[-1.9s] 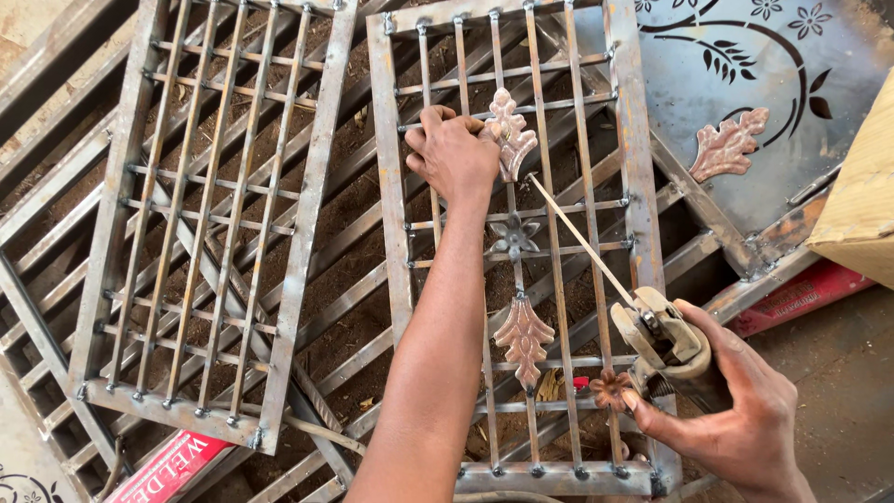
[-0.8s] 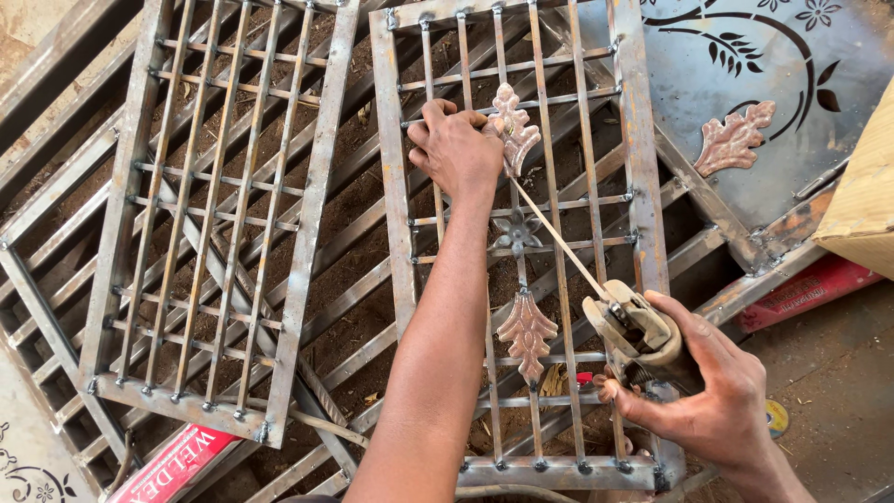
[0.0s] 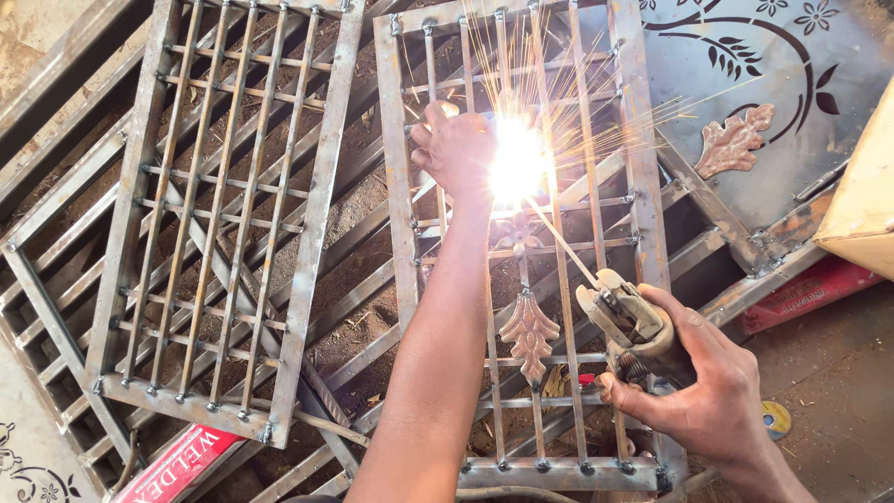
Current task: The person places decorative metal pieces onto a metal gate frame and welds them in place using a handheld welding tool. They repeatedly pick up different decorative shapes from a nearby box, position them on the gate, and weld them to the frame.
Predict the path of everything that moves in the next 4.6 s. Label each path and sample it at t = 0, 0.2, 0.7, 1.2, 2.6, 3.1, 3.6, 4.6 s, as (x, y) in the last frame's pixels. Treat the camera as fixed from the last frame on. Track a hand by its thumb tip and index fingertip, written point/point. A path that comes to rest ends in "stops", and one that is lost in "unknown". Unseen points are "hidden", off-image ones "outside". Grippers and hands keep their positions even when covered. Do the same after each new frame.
welding electrode holder with rod: (636, 328) (636, 329) (740, 329) (747, 322) (671, 118) (656, 116) (644, 122) (649, 116)
left hand: (486, 129)/(481, 132) (486, 125)/(479, 130) (497, 129)/(486, 124) (494, 136)/(485, 128) (488, 132)/(476, 132) (488, 131)/(476, 130) (486, 130)/(476, 130) (497, 138)/(458, 134)
right hand: (606, 383)/(647, 289) (608, 385)/(650, 286) (676, 358)/(751, 282) (686, 353)/(769, 272) (637, 168)/(685, 97) (623, 167)/(666, 98) (613, 170)/(656, 104) (618, 168)/(657, 100)

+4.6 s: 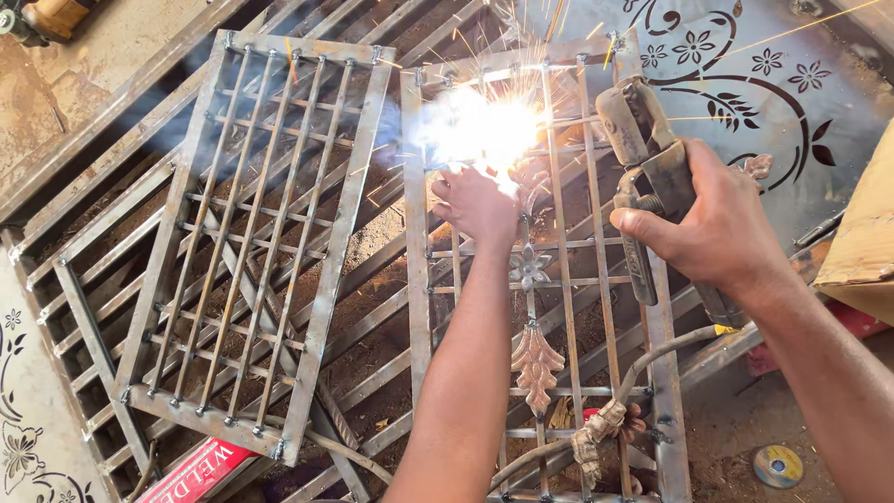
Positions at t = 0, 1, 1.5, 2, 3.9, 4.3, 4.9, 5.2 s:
welding electrode holder with rod: (652, 173) (771, 238) outside outside outside outside outside (832, 321)
copper-coloured metal leaf ornament: hidden (520, 180) (557, 195) stops
grey metal flower ornament: hidden hidden hidden hidden hidden hidden (565, 209) (496, 193)
left hand: (514, 187)/(478, 182) (499, 180)/(487, 179) (470, 197)/(464, 187) outside/(397, 479) outside outside (560, 209)/(554, 211) (485, 196)/(478, 194)
right hand: (624, 218)/(660, 159) (717, 275)/(765, 222) (887, 428)/(888, 358) outside outside outside outside (788, 334)/(828, 323)

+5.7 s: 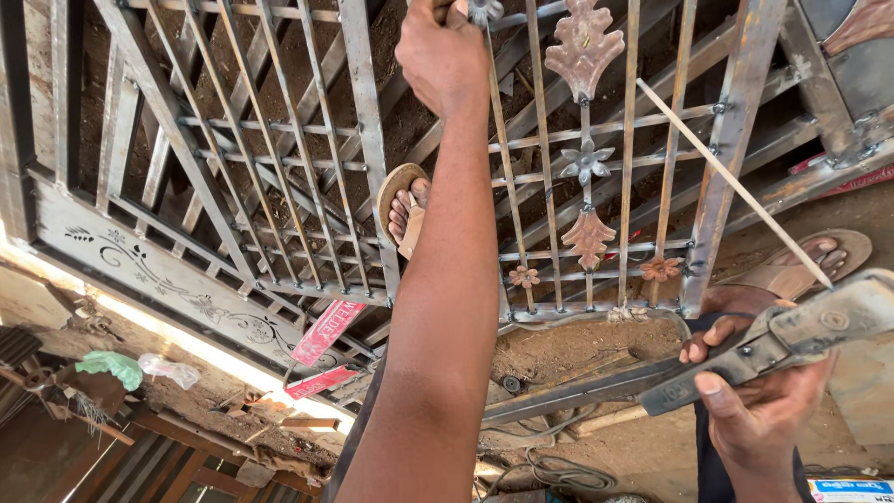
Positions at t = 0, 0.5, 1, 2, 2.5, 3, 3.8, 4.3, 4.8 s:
welding electrode holder with rod: (768, 347) (718, 204) (688, 172) (707, 161) (712, 161) (718, 155) (790, 227) (808, 372) (829, 367)
grey metal flower ornament: (483, 8) outside (492, 0) (501, 4) (498, 7) (493, 8) (492, 9) (493, 12) outside
left hand: (452, 14)/(447, 8) (454, 14)/(449, 1) (456, 17)/(455, 5) (458, 26)/(462, 12) (455, 25)/(460, 14) (453, 29)/(456, 12) (454, 32)/(454, 17) (451, 33)/(453, 19) (478, 31)/outside
right hand: (704, 373)/(775, 328) (670, 248)/(711, 187) (653, 196)/(680, 149) (706, 173)/(688, 136) (721, 158)/(696, 137) (734, 142)/(696, 131) (744, 264)/(769, 214) (778, 383)/(823, 345) (790, 379)/(858, 342)

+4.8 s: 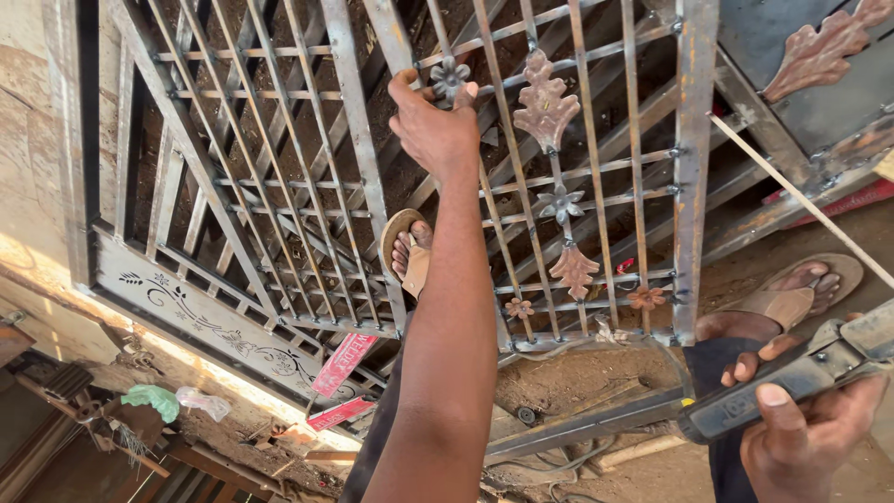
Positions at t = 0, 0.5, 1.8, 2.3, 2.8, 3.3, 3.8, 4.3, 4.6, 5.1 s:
welding electrode holder with rod: (803, 374) (824, 378) outside outside outside outside outside (829, 328) (837, 320) (883, 242)
grey metal flower ornament: (448, 78) (537, 68) stops
grey metal flower ornament: hidden hidden hidden hidden outside outside (615, 111) (625, 33) (633, 28) (633, 36)
left hand: (468, 95)/(409, 75) (474, 93)/(389, 63) outside outside outside outside (611, 102)/(601, 96) (603, 33)/(599, 18) (610, 26)/(604, 12) (609, 27)/(603, 16)
right hand: (764, 386)/(832, 350) (769, 390)/(846, 361) outside outside outside outside (823, 397)/outside (759, 346)/(844, 314) (773, 346)/(839, 311) (848, 280)/outside

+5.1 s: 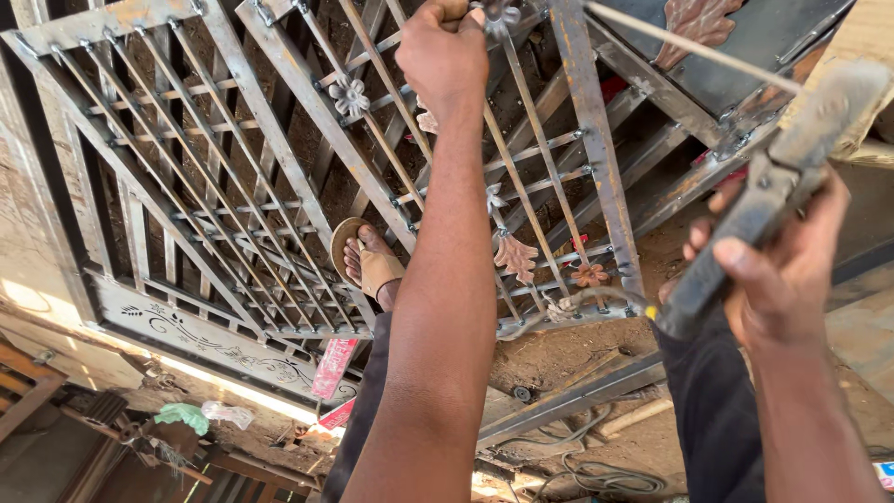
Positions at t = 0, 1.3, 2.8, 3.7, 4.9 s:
welding electrode holder with rod: (768, 193) (720, 160) (717, 144) (817, 350) (805, 349)
grey metal flower ornament: (499, 17) (500, 19) (495, 14) (514, 13) (460, 40)
left hand: (471, 14)/(462, 5) (479, 17)/(472, 18) (475, 17)/(467, 15) (510, 3)/(464, 29) (439, 124)/(430, 115)
right hand: (727, 244)/(790, 165) (732, 163)/(703, 121) (714, 161)/(701, 116) (771, 376)/(823, 330) (716, 369)/(825, 319)

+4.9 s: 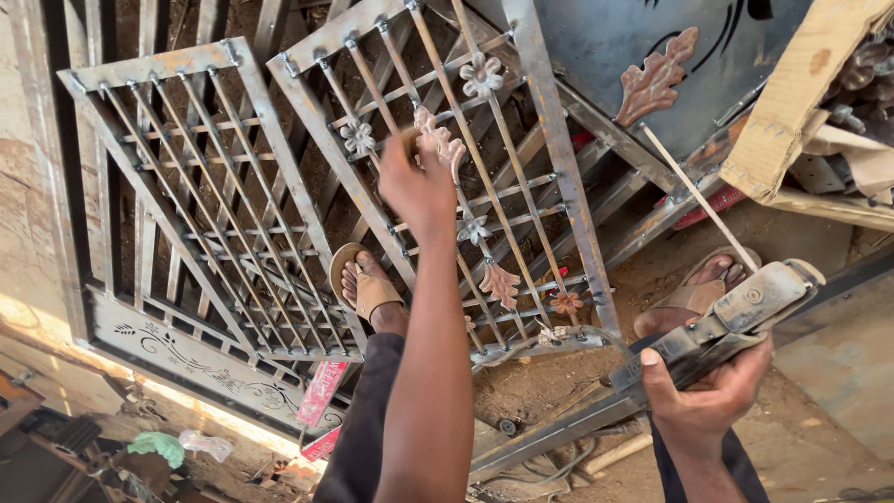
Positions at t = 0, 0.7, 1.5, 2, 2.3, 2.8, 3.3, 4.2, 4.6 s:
welding electrode holder with rod: (715, 333) (675, 488) outside outside outside outside (511, 489) (468, 332) (466, 320)
left hand: (425, 143)/(417, 135) (555, 410)/(555, 397) (457, 484)/(460, 471) outside outside outside/(411, 490) (468, 459)/(471, 447) (458, 477)/(460, 460) (456, 472)/(463, 455)
right hand: (649, 350)/(730, 309) (631, 501)/(675, 460) outside outside outside outside outside/(527, 489) (477, 357)/(482, 322) (478, 346)/(483, 311)

